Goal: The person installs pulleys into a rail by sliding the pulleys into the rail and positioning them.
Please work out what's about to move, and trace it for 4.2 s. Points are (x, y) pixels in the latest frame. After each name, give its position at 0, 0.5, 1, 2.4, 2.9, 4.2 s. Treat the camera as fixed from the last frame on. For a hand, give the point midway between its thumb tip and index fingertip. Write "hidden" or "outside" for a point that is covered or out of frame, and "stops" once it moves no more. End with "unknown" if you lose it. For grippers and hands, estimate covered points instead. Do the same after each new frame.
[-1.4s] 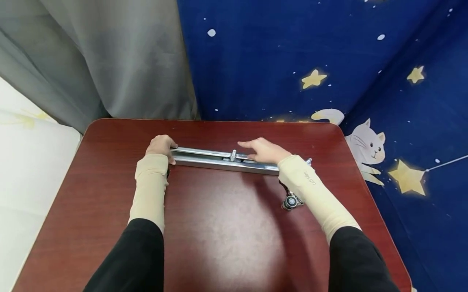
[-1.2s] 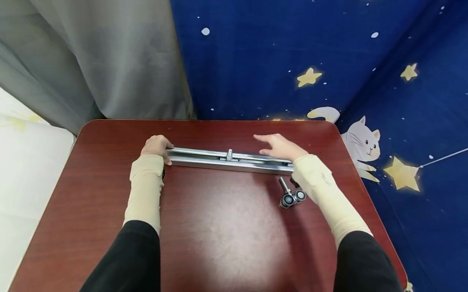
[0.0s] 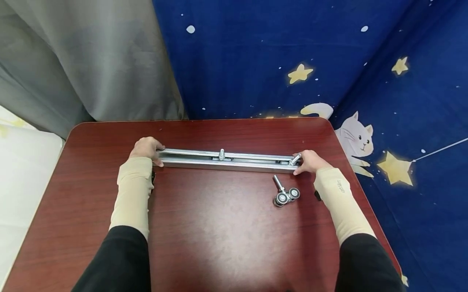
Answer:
metal four-wheel pulley with bolt: (284, 195) (284, 195) (284, 195) (284, 195) (285, 195) (270, 191)
left hand: (159, 156) (158, 157) (161, 157) (268, 178) (274, 181) (257, 179)

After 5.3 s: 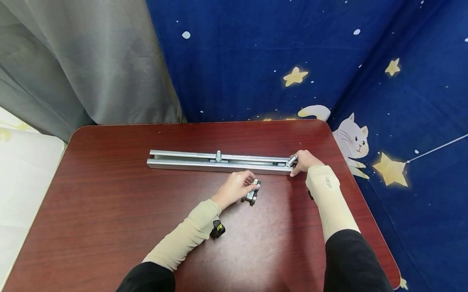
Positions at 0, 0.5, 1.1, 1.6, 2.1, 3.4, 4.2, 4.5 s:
metal four-wheel pulley with bolt: (252, 192) (252, 192) (246, 190) (244, 189) (245, 189) (182, 180) (140, 174) (135, 169)
left hand: (253, 184) (252, 183) (243, 180) (242, 185) (242, 184) (172, 173) (126, 165) (121, 160)

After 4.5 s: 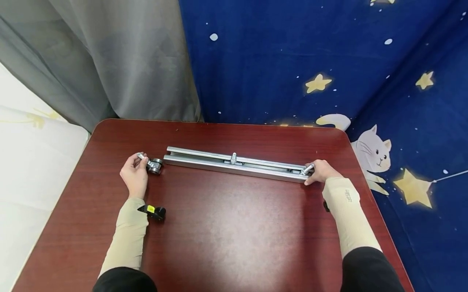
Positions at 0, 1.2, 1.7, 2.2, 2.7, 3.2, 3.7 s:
metal four-wheel pulley with bolt: (152, 165) (158, 153) (165, 151) (169, 151) (174, 152) (174, 152) (180, 153)
left hand: (139, 154) (148, 142) (157, 142) (161, 144) (167, 145) (167, 143) (176, 144)

